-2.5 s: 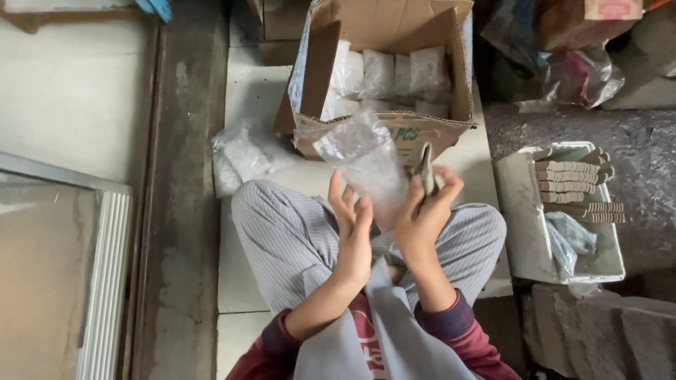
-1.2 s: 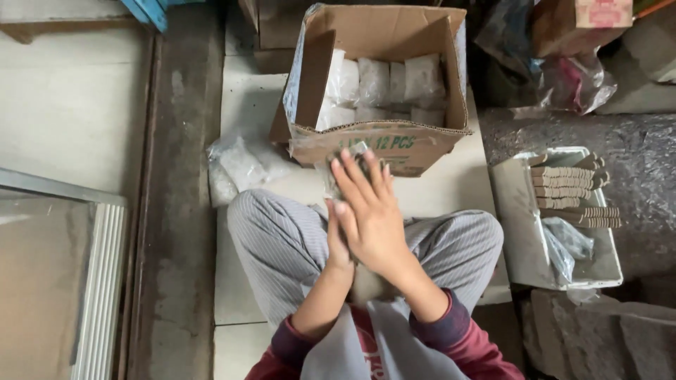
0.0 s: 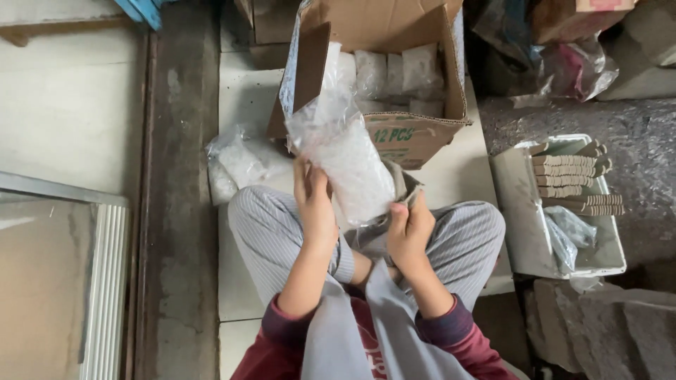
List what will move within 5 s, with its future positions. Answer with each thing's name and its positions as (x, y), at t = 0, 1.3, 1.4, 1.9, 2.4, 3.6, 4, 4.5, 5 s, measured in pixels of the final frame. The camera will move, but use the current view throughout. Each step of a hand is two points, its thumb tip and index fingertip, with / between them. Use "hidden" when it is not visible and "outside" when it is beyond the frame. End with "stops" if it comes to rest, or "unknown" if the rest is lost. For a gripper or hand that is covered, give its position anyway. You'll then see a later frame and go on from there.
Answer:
clear plastic bag of white granules: (346, 164) (341, 193) (346, 194) (344, 185) (349, 172) (331, 170) (344, 195) (340, 177) (317, 182)
gray-beige wiping cloth: (402, 188) (367, 182) (378, 203) (378, 199) (388, 205) (342, 204) (376, 200) (400, 198) (415, 187)
left hand: (313, 166)/(305, 151) (314, 188)/(343, 159) (328, 196)/(352, 166) (314, 160)/(339, 144) (361, 199)/(305, 168) (316, 190)/(352, 190) (323, 191)/(333, 165) (323, 180)/(346, 144) (338, 189)/(325, 156)
right hand: (395, 208)/(396, 206) (365, 180)/(370, 135) (374, 164)/(373, 134) (376, 206)/(379, 195) (382, 207)/(390, 215) (347, 242)/(340, 210) (387, 192)/(371, 179) (391, 211)/(400, 204) (423, 209)/(430, 187)

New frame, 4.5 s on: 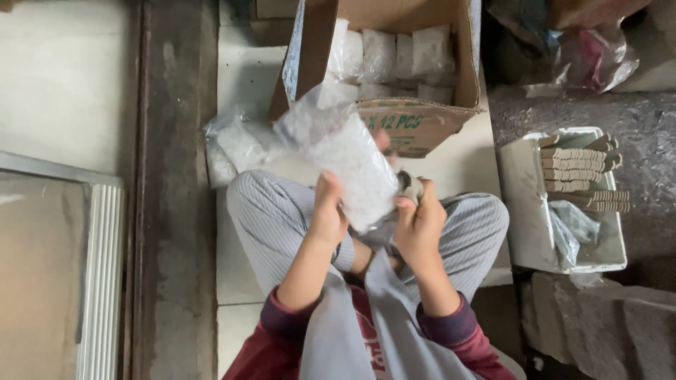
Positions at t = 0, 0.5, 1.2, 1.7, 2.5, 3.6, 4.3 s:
clear plastic bag of white granules: (346, 167) (322, 172) (316, 192) (296, 180) (311, 191) (332, 179) (344, 176)
gray-beige wiping cloth: (408, 190) (424, 179) (388, 206) (374, 221) (389, 203) (394, 192) (378, 223)
left hand: (329, 170)/(353, 132) (345, 180)/(331, 144) (332, 196)/(310, 160) (306, 184)/(294, 150) (326, 196)/(318, 166) (322, 159)/(322, 167) (342, 165)/(342, 167)
right hand: (398, 204)/(407, 196) (432, 203)/(440, 179) (387, 194)/(384, 203) (390, 218)/(381, 218) (392, 188)/(390, 193) (401, 203)/(387, 205) (381, 248)/(369, 242)

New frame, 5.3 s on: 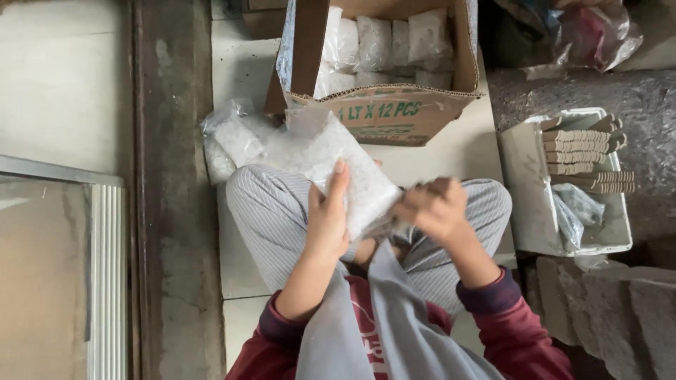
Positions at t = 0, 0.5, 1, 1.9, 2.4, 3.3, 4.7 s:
clear plastic bag of white granules: (343, 174) (298, 158) (217, 117) (231, 141) stops
clear plastic bag of white granules: (429, 36) (429, 36) (429, 36) (429, 36) (428, 31) (422, 34) (402, 146)
gray-beige wiping cloth: (399, 216) (350, 173) (247, 121) (374, 179) (421, 190) (484, 158) (471, 124)
left hand: (356, 152)/(336, 159) (310, 160)/(286, 145) (214, 124)/(202, 125) (265, 69)/(258, 55) (419, 49)/(435, 29) (386, 31)/(382, 32) (401, 166)/(400, 163)
right hand: (400, 218)/(399, 209) (332, 177)/(335, 171) (234, 123)/(253, 119) (367, 169)/(371, 158) (428, 182)/(424, 183) (508, 156)/(505, 136) (493, 137)/(486, 114)

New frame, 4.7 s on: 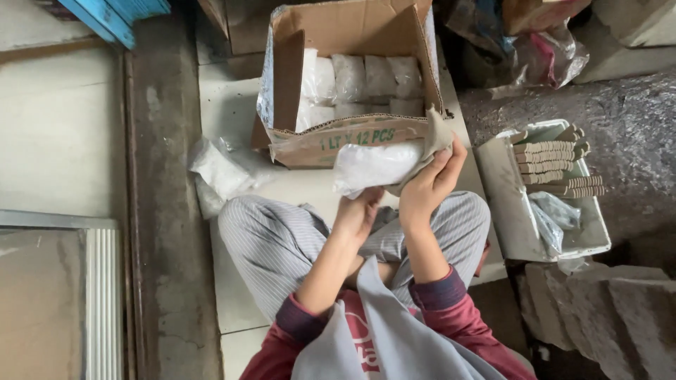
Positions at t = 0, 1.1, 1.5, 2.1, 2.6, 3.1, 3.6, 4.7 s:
clear plastic bag of white granules: (378, 166) (367, 170) (355, 194) (342, 195) (332, 172) (351, 167) (358, 201) (359, 165)
gray-beige wiping cloth: (434, 142) (326, 172) (371, 187) (355, 162) (335, 194) (332, 167) (367, 156) (344, 179)
left hand: (379, 184)/(379, 182) (327, 171)/(350, 157) (322, 172)/(350, 152) (312, 166)/(352, 152) (315, 165)/(333, 144) (308, 176)/(348, 148) (328, 165)/(365, 153) (362, 191)/(376, 162)
right hand: (454, 153)/(447, 133) (331, 210)/(329, 171) (380, 152)/(375, 120) (365, 183)/(354, 161) (344, 220)/(334, 196) (331, 207)/(321, 180) (378, 166)/(365, 142) (360, 203)/(343, 179)

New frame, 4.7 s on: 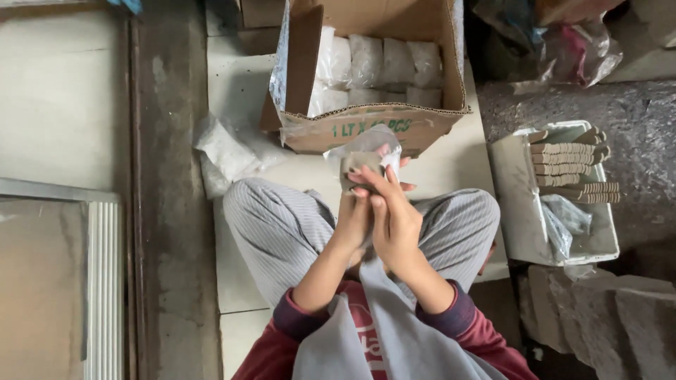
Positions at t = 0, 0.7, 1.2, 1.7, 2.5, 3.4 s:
clear plastic bag of white granules: (375, 156) (377, 195) (341, 164) (340, 175) (340, 178) (348, 167)
gray-beige wiping cloth: (360, 171) (392, 169) (348, 192) (375, 188) (358, 238) (330, 193)
left hand: (377, 184)/(393, 153) (380, 203)/(402, 185) (292, 167)/(323, 130) (296, 165)/(339, 128) (327, 171)/(349, 153) (305, 161)/(334, 124)
right hand: (376, 196)/(360, 170) (410, 156)/(392, 142) (348, 220)/(341, 207) (392, 161)/(378, 152) (370, 240)/(370, 236) (340, 220)/(330, 199)

